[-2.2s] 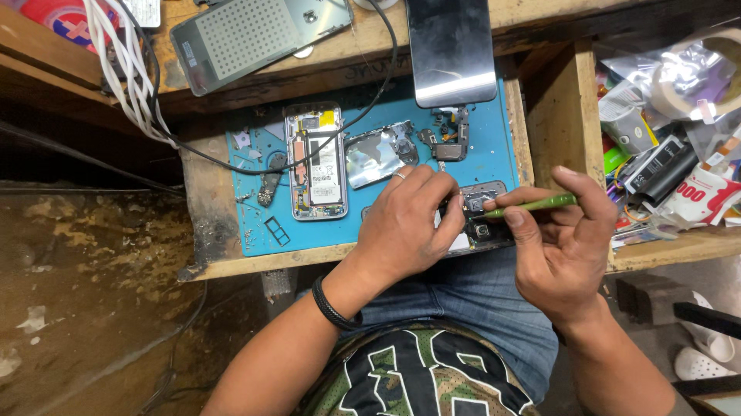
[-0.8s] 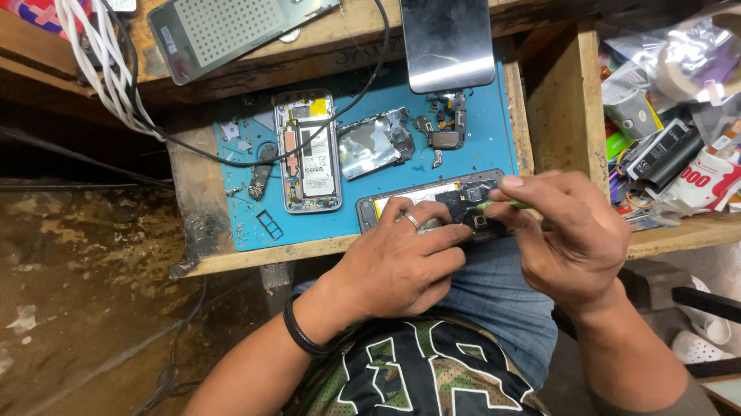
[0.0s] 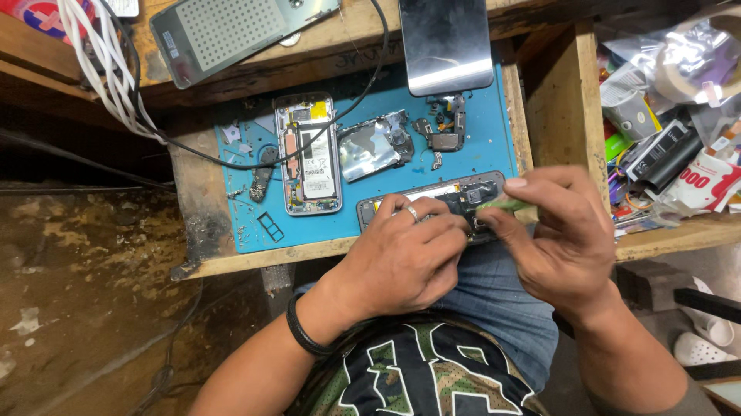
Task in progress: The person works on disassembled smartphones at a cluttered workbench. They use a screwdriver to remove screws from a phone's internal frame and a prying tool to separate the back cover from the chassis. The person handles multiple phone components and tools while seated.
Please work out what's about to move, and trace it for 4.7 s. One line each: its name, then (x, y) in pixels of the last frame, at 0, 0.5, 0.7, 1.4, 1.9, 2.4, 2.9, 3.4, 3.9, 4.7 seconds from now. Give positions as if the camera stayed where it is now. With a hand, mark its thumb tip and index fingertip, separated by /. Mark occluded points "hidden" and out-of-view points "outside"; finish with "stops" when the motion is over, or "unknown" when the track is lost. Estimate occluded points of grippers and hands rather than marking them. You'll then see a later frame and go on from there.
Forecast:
green screwdriver: (506, 205) (523, 196) (525, 199) (529, 223) (503, 228) (502, 226) (506, 223) (531, 216) (532, 217) (519, 222)
opened dark smartphone with white battery: (433, 209) (451, 214) (451, 213) (452, 209) (453, 205) (453, 204) (438, 204) stops
left hand: (454, 263)/(455, 248) (458, 223)/(458, 208) (460, 225)/(461, 207) (457, 221)/(453, 212) (456, 219)/(452, 209) (459, 219)/(451, 208) (462, 235)/(468, 222) stops
right hand: (490, 213)/(522, 169) (514, 207)/(556, 156) (515, 210)/(563, 161) (512, 230)/(557, 189) (502, 232)/(512, 209) (500, 233)/(525, 193) (499, 236)/(532, 193) (520, 228)/(563, 172) (521, 228)/(565, 178) (504, 238)/(528, 198)

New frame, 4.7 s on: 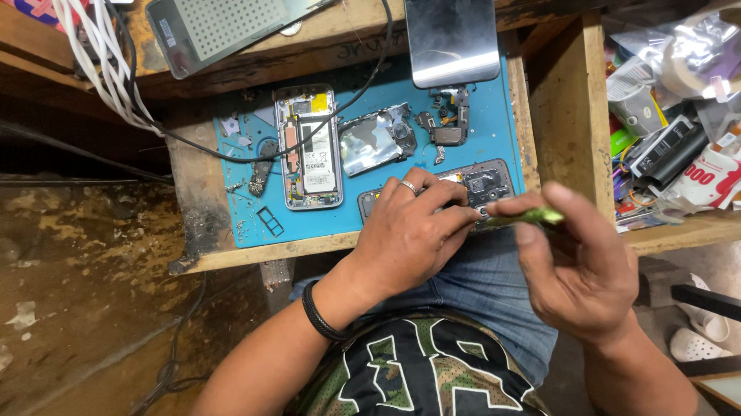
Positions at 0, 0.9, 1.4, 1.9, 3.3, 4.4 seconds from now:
green screwdriver: (524, 217) (533, 212) (565, 202) (552, 208) (557, 203) (571, 187)
left hand: (466, 231)/(474, 217) (466, 232)/(477, 217) (466, 232)/(474, 218) (466, 233)/(475, 218) (466, 235)/(475, 221) (461, 223)/(459, 212)
right hand: (509, 234)/(535, 193) (534, 222)/(566, 176) (559, 210)/(601, 169) (540, 214)/(578, 180) (546, 210)/(580, 171) (556, 192)/(601, 155)

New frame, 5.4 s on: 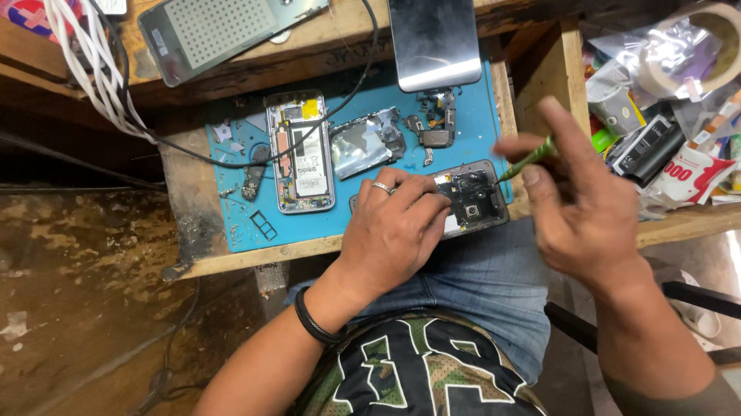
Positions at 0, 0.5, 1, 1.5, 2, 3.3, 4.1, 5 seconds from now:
green screwdriver: (528, 159) (538, 170) (549, 176) (555, 173) (560, 205) (559, 224) (561, 209) (637, 204)
opened dark smartphone with white battery: (440, 201) (440, 200) (439, 201) (429, 204) (438, 201) (439, 203) (426, 210) (431, 210)
left hand: (445, 215)/(444, 204) (444, 214)/(443, 205) (446, 214)/(444, 205) (472, 204)/(470, 192) (447, 216)/(443, 207) (446, 216)/(443, 209) (486, 227)/(484, 212) (233, 32)/(230, 33)
right hand: (518, 173)/(536, 121) (533, 171)/(556, 127) (535, 183)/(576, 132) (549, 180)/(598, 137) (544, 211)/(585, 173) (536, 224)/(575, 181) (544, 222)/(598, 170) (670, 213)/(649, 195)

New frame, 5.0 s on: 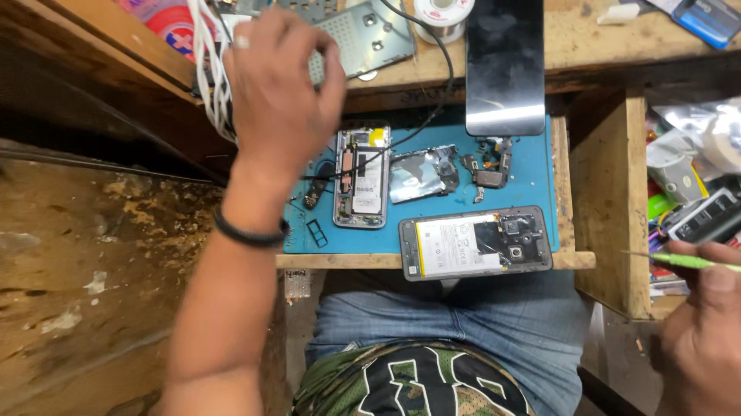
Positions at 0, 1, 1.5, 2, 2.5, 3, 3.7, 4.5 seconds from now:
green screwdriver: (688, 261) (697, 264) (675, 250) (680, 235) (699, 229) (691, 219) stops
opened dark smartphone with white battery: (476, 243) (476, 243) (476, 243) (480, 228) (480, 230) (485, 230) (477, 228) (470, 229)
metal prying tool: hidden hidden hidden hidden (717, 245) outside (619, 258) (555, 264)
left hand: (331, 59)/(329, 60) (300, 46)/(312, 36) (373, 129)/(379, 121) (475, 271)/(480, 246) (471, 272)/(475, 247) (470, 270)/(478, 246) (470, 270)/(501, 244) (466, 270)/(495, 244)
right hand: (724, 277)/(702, 256) (685, 275)/(687, 254) (683, 263)/(689, 243) (687, 256)/(704, 239) (713, 251)/(700, 206) outside (650, 243)/(634, 232) (529, 266)/(556, 251)

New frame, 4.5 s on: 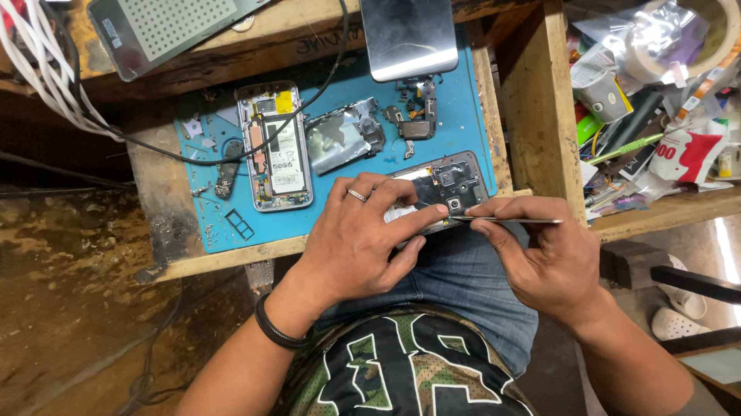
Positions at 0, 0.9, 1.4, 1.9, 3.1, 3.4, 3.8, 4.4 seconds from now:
metal prying tool: (506, 220) (502, 206) (509, 205) (509, 208) (555, 202) (544, 201) (551, 184) (547, 198)
left hand: (418, 242)/(442, 210) (418, 243)/(441, 209) (418, 243)/(441, 209) (419, 242)/(443, 208) (473, 226)/(471, 212) stops
right hand: (481, 225)/(505, 206) (481, 217)/(494, 194) (484, 217)/(499, 194) (485, 218)/(497, 196) (534, 207)/(587, 188) (523, 205)/(569, 183) (531, 186)/(568, 162) (528, 199)/(570, 181)

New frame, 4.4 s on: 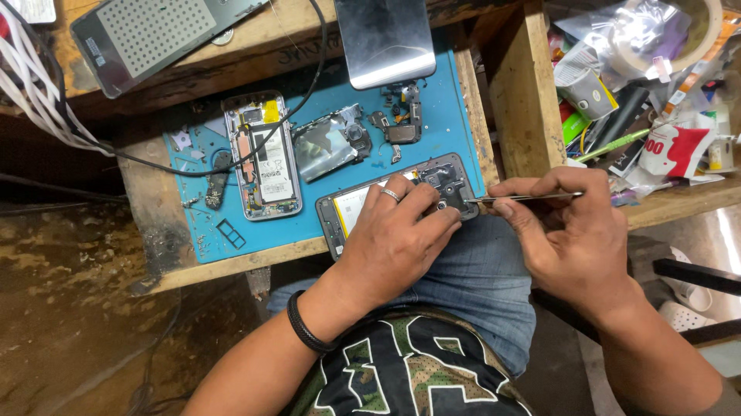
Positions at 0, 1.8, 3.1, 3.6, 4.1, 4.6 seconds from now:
opened dark smartphone with white battery: (397, 206) (405, 205) (401, 202) (403, 205) (402, 205) (414, 221)
metal prying tool: (524, 198) hidden (527, 179) (528, 167) (524, 175) (594, 169)
left hand: (455, 231)/(453, 215) (173, 2)/outside (456, 237)/(450, 176) (458, 237)/(452, 177) (464, 215)/(451, 181) (398, 171)/(389, 160)

